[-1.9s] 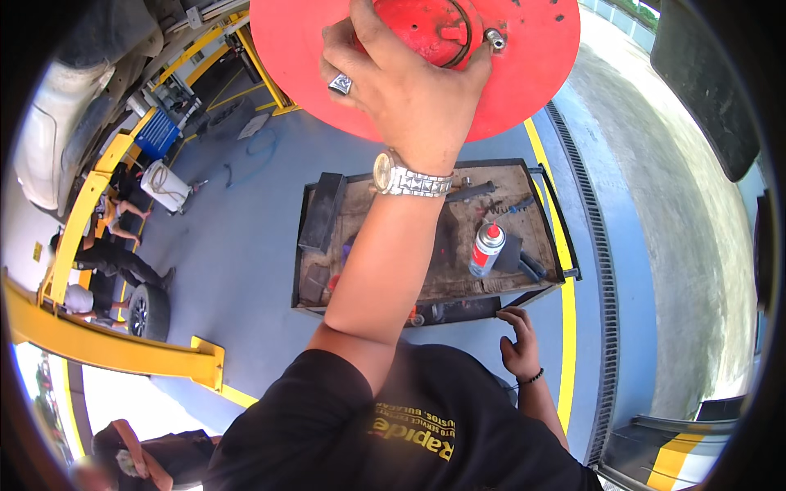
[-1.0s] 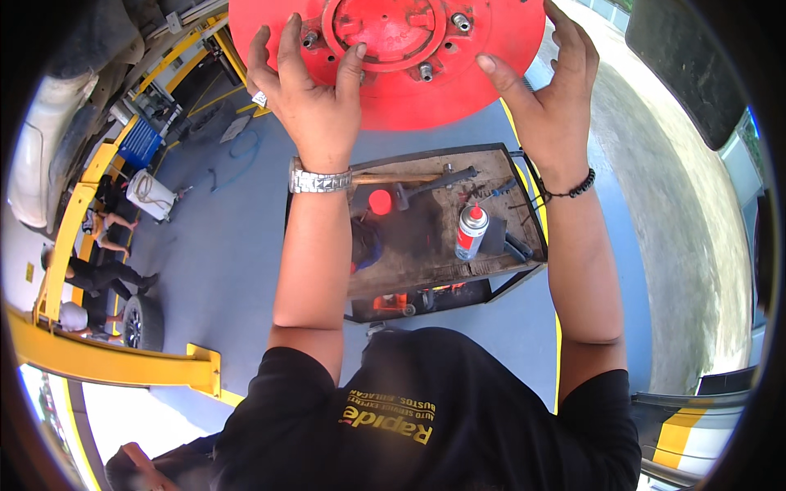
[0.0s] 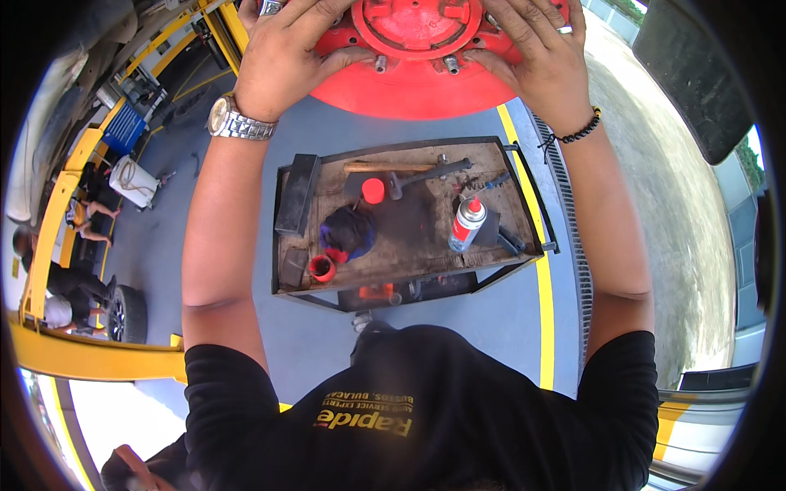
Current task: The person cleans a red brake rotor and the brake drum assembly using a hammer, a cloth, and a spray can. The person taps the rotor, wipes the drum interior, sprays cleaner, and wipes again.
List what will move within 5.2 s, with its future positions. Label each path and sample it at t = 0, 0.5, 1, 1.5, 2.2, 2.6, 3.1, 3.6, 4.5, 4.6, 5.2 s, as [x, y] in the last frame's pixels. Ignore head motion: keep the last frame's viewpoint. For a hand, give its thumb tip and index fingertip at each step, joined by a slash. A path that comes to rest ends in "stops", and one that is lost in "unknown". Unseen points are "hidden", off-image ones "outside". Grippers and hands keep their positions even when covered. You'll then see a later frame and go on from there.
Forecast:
red hub ring: [416, 12] [416, 13] [419, 16] [422, 27] [418, 16] stops
left hand: [364, 62]/outside [365, 53]/outside [364, 60]/[371, 2] [365, 70]/[369, 27] [363, 68]/[361, 15] [374, 64]/[363, 13] [374, 66]/[366, 9] [369, 62]/[363, 5] [364, 66]/[360, 14] stops
right hand: [476, 61]/outside [466, 61]/outside [463, 67]/[469, 17] [474, 71]/[480, 44] [487, 60]/[474, 32] [491, 48]/[482, 21] [478, 58]/[481, 17] [478, 58]/[480, 17] [478, 58]/outside [479, 58]/[488, 0] [474, 63]/outside

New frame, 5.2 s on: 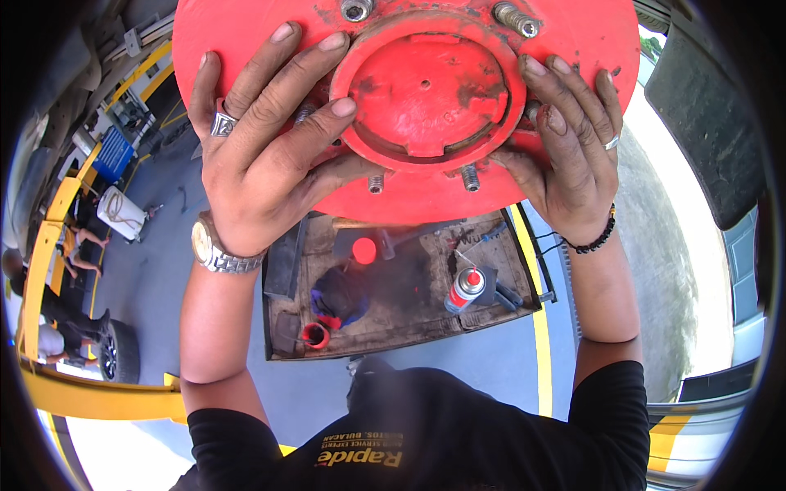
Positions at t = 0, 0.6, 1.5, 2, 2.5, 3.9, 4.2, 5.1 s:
red hub ring: [429, 96] [435, 106] [445, 95] [435, 101] [422, 102] [396, 106] stops
black rubber mallet: [413, 234] [413, 234] [413, 234] [490, 231] [469, 321] outside [552, 281] [528, 207]
left hand: [359, 169]/[351, 100] [379, 172]/[357, 111] [351, 159]/[440, 62] [374, 120]/[497, 52] [386, 167]/[519, 61] [366, 116]/outside [363, 123]/outside [378, 123]/outside
right hand: [495, 159]/[536, 91] [492, 162]/[526, 82] [455, 230]/[438, 208] [509, 250]/[506, 226] [415, 321]/[416, 315] [483, 261]/[479, 262] [436, 227]/[431, 229] [437, 223]/[434, 224]

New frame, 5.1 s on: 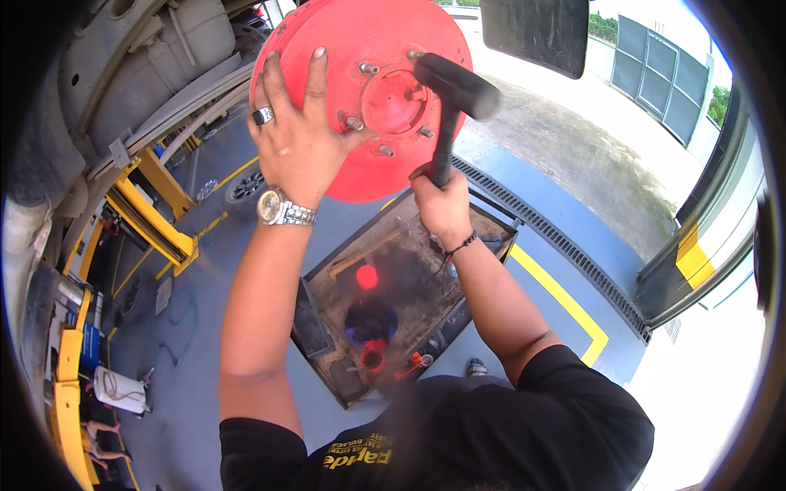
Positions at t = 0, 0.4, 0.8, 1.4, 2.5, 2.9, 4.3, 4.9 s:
black rubber mallet: [451, 108] [573, 184] [450, 117] [475, 134] [402, 173] [523, 241] [446, 283] [405, 281]
left hand: [367, 132]/[326, 50] [364, 131]/[320, 53] [370, 128]/[332, 50] [371, 148]/[327, 59] [326, 137]/[286, 64] [367, 136]/[332, 74] [314, 169]/[257, 131] [238, 149]/[234, 135]
right hand: [414, 184]/[413, 187] [490, 183]/[484, 188] [429, 185]/[430, 192] [422, 195]/[422, 202] [404, 218]/[405, 222] [451, 221]/[449, 219] [454, 310]/[460, 306] [482, 55]/[454, 47]

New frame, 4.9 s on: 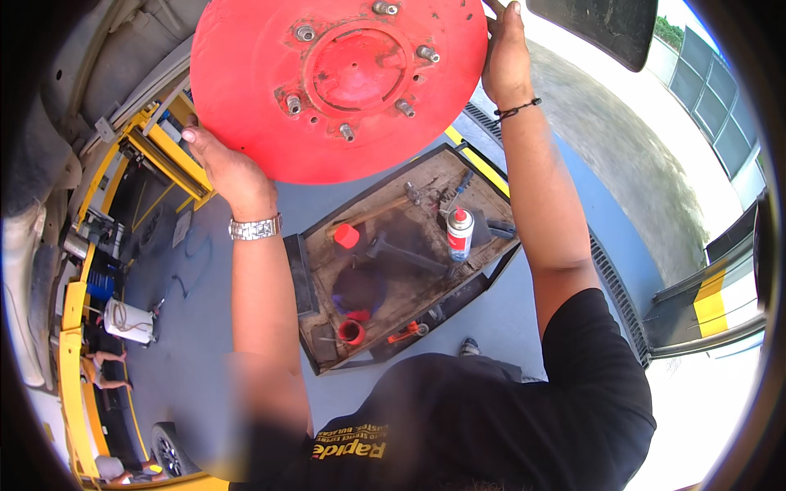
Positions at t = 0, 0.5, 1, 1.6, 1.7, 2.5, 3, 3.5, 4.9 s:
dirty blue and red cloth: [359, 290] [359, 290] [359, 290] [359, 290] [359, 290] [358, 291] [364, 304] [357, 316] [380, 265]
left hand: [183, 138]/[197, 111] [173, 151]/[189, 116] [297, 127]/[183, 124] [283, 211]/[217, 216] [339, 280]/[305, 273] [362, 286]/[360, 283] [351, 302]/[364, 296] [340, 322]/[351, 311] [312, 357]/[319, 360]
right hand: [508, 13]/[476, 1] outside [403, 70]/outside [508, 123]/[521, 81] [537, 191]/[540, 173] [526, 294]/[518, 292] [369, 343]/[371, 331] [361, 328]/[360, 318] [443, 285]/[451, 291]

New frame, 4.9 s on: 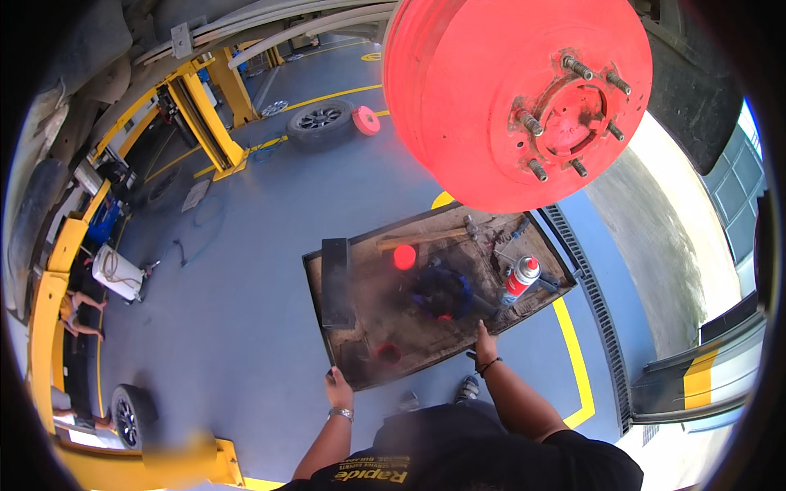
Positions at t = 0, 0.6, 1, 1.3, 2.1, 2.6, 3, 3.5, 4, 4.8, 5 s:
black rolling tool cart: [430, 285] [414, 286] [423, 252] [423, 252] [423, 252] [423, 252] [415, 227] [387, 259] [432, 239] [423, 171] [426, 149]
left hand: [329, 367]/[332, 371] [314, 347]/[325, 350] [390, 395]/[385, 394] [497, 424]/[487, 411] [599, 286]/[589, 281] [577, 245]/[564, 243] [491, 177]/[477, 173] [414, 162]/[407, 181] [441, 156]/[446, 183] [460, 110]/[465, 117] [466, 87]/[470, 93]
right hand: [480, 323]/[482, 328] [492, 328]/[489, 327] [549, 466]/[546, 466] [562, 487]/[556, 489] [590, 449]/[584, 452] [672, 306]/[669, 310] [634, 249]/[633, 252] [607, 128]/[608, 132] [515, 92]/[514, 94] [345, 99]/[336, 103] [359, 122]/[360, 133]

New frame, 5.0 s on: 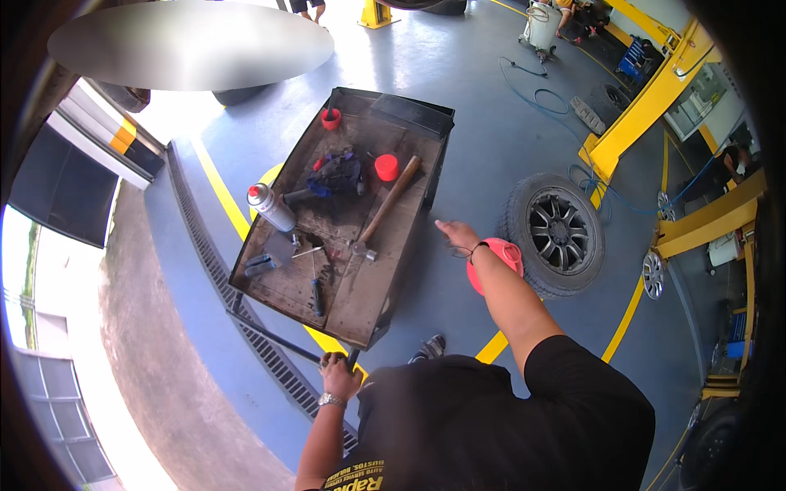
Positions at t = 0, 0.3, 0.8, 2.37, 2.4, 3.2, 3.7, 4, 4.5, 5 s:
dirty blue and red cloth: [335, 174] [335, 174] [335, 174] [335, 174] [335, 174] [335, 174] [348, 185] [323, 279] [315, 349] [292, 361]
left hand: [360, 372]/[351, 364] [341, 384]/[333, 374] [295, 376]/[303, 376] [297, 335]/[307, 338] [296, 334]/[305, 338] [329, 237]/[327, 230] [336, 193]/[335, 193] [312, 289]/[311, 278] [314, 338]/[302, 333] [303, 341]/[286, 338]
right hand: [438, 222]/[443, 231] [407, 222]/[412, 225] [409, 229]/[417, 234] [470, 296]/[473, 285] [482, 307]/[486, 297] [420, 287]/[419, 276] [437, 249]/[433, 243] [373, 226]/[368, 222] [313, 253]/[307, 245] [259, 247]/[260, 244]

